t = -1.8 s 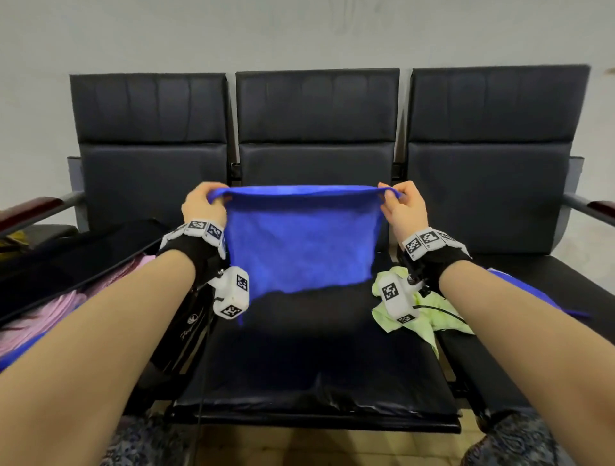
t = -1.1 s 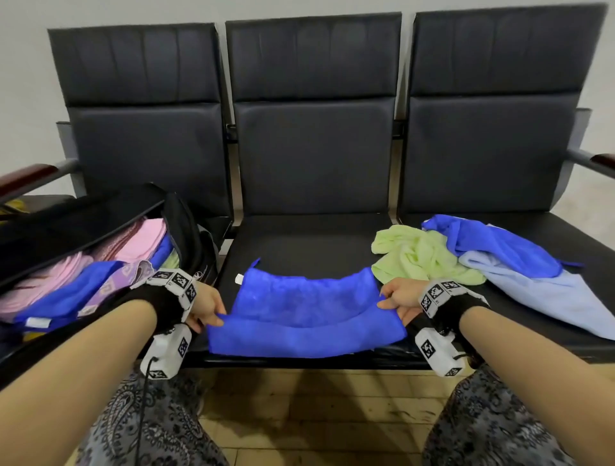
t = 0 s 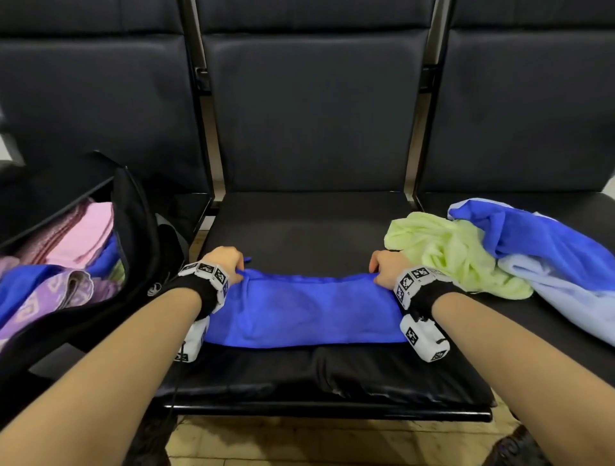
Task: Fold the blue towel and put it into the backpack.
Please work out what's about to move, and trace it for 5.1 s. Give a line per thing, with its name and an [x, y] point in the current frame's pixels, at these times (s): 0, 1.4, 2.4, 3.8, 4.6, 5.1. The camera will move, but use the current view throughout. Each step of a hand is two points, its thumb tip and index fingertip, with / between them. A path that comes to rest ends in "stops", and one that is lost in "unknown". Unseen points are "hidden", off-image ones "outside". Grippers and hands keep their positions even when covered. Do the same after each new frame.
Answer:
blue towel: [307, 309] [310, 287] [295, 311] [272, 330] [331, 302] [340, 309]
left hand: [240, 273]/[239, 270] [186, 272]/[165, 276] [216, 287]/[208, 279] [247, 276]/[250, 273] [290, 334]/[288, 302] [293, 327]/[305, 318]
right hand: [381, 276]/[372, 272] [444, 222]/[449, 227] [375, 265]/[375, 263] [278, 280]/[273, 296] [367, 294]/[357, 270] [377, 322]/[384, 303]

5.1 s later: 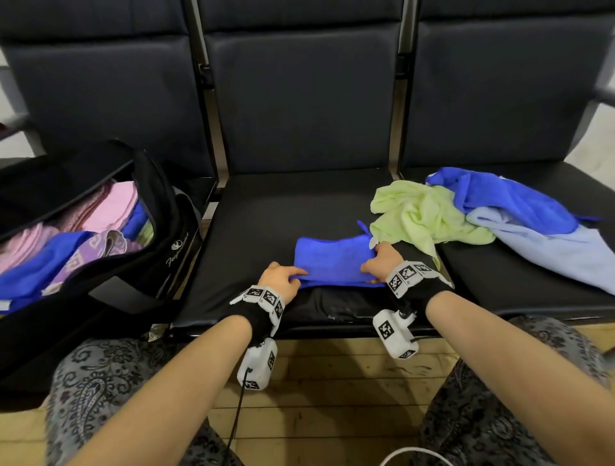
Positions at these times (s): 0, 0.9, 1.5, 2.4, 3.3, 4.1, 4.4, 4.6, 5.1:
blue towel: [333, 260] [329, 265] [327, 264] [326, 264] [334, 277] [340, 273] [337, 274] [335, 276] [312, 252]
left hand: [294, 276]/[304, 270] [305, 289]/[307, 274] [288, 269]/[288, 276] [289, 269]/[286, 278] [295, 261]/[292, 280] [308, 271]/[291, 280] [305, 274]/[298, 283] [308, 274]/[299, 279] [303, 246]/[291, 232]
right hand: [365, 269]/[371, 255] [358, 286]/[354, 272] [366, 278]/[359, 275] [362, 261]/[376, 280] [377, 267]/[378, 268] [388, 276]/[376, 272] [380, 270]/[379, 278] [371, 264]/[376, 280] [317, 259]/[337, 219]

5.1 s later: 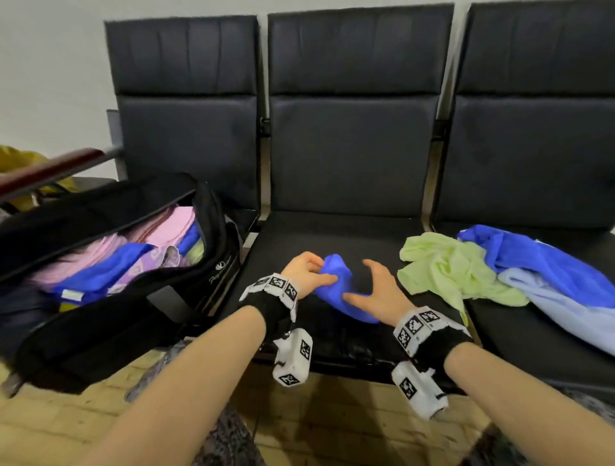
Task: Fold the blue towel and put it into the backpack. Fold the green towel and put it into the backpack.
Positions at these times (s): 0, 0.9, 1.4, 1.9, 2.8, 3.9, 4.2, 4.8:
blue towel: [339, 288] [158, 206] [168, 212] [171, 222] [172, 234] [172, 227] stops
light green striped towel: [452, 269] [452, 269] [452, 269] [452, 269] [452, 269] [452, 269] [452, 269] [436, 273]
left hand: [332, 282]/[323, 268] [142, 231]/[138, 229] [150, 237]/[157, 232] [155, 243]/[160, 234] [156, 240]/[164, 234] [237, 159]/[245, 181] [349, 185]/[355, 204] [393, 247]/[398, 253]
right hand: [344, 296]/[366, 261] [172, 179]/[191, 184] [184, 199]/[184, 196] [162, 211]/[168, 211] [166, 223]/[176, 211] [310, 186]/[308, 187] [440, 209]/[438, 211] [446, 287]/[450, 283]

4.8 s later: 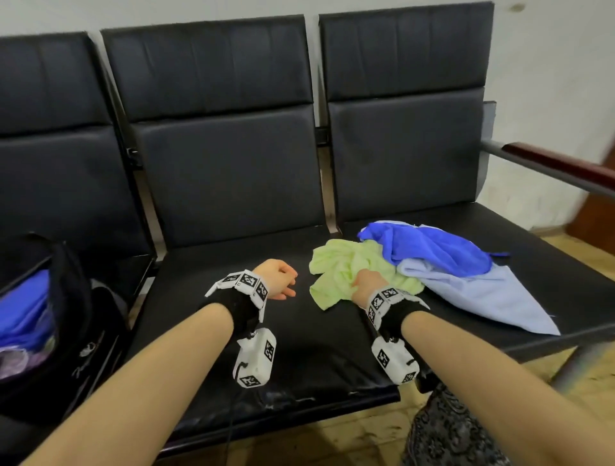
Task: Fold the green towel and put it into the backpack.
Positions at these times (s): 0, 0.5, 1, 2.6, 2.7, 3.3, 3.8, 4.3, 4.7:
light green striped towel: [354, 269] [338, 280] [243, 309] [237, 331] [238, 332] [237, 331] [223, 330] [248, 335] [241, 331]
left hand: [292, 272]/[298, 276] [281, 301]/[278, 292] [122, 297]/[118, 302] [177, 350]/[182, 348] [184, 355]/[179, 344] [143, 324]/[137, 347] [53, 224]/[54, 242] [172, 324]/[168, 323] [194, 345]/[198, 338]
right hand: [352, 295]/[356, 288] [269, 288]/[268, 294] [315, 331]/[317, 295] [283, 305]/[302, 288] [265, 341]/[291, 318] [329, 270]/[323, 265] [313, 185]/[320, 202] [303, 296]/[299, 304] [269, 342]/[269, 336]

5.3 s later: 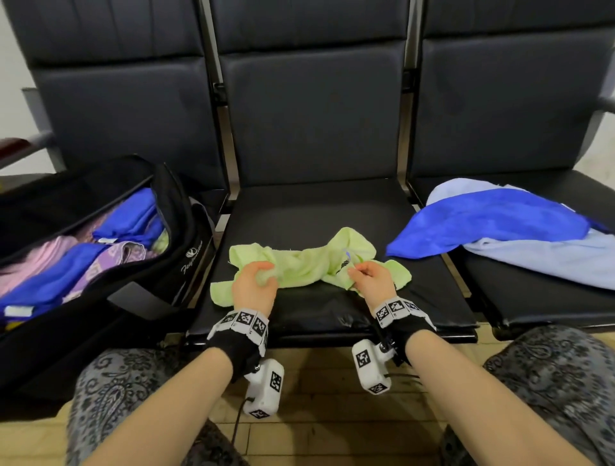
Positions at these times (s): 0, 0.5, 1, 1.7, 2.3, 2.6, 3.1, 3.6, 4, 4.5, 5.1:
light green striped towel: [307, 265] [281, 267] [280, 268] [293, 272] [312, 265] [298, 270] stops
left hand: [273, 279]/[270, 266] [173, 205]/[172, 195] [181, 207]/[172, 213] [218, 218]/[197, 231] [281, 217]/[279, 223] [333, 268]/[332, 270] [325, 268]/[323, 261] [328, 267]/[325, 269] [342, 272]/[342, 273] [337, 272]/[341, 274] [322, 278]/[326, 255]
right hand: [348, 271]/[351, 273] [349, 271]/[351, 274] [347, 270]/[351, 274] [354, 269]/[356, 272] [348, 266]/[349, 263] [348, 267]/[347, 265] [338, 280]/[341, 272] [340, 269]/[343, 265] [343, 271]/[343, 270] [346, 267]/[343, 261] [339, 279]/[336, 272]

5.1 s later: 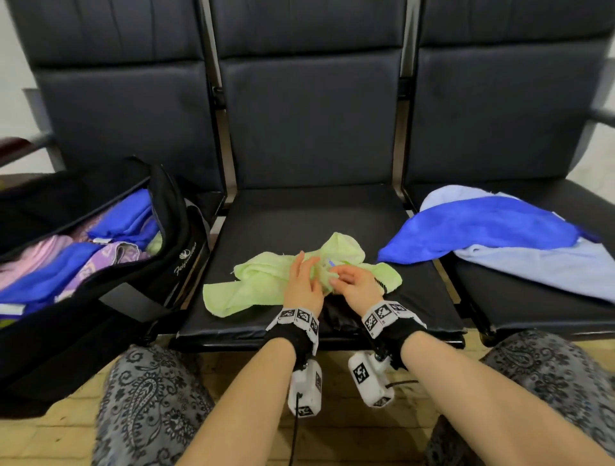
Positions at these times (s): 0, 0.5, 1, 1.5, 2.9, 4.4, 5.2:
light green striped towel: [290, 273] [307, 225] [303, 200] [332, 171] [335, 182] [304, 266] [318, 275]
left hand: [315, 281]/[319, 258] [255, 189]/[257, 186] [240, 217]/[244, 212] [188, 163]/[195, 167] [204, 224]/[207, 215] [215, 268]/[204, 264] [274, 273]/[267, 287]
right hand: [331, 282]/[328, 274] [334, 146]/[330, 140] [387, 9]/outside outside [468, 47]/[460, 36] [335, 210]/[331, 213] [334, 217]/[326, 220]

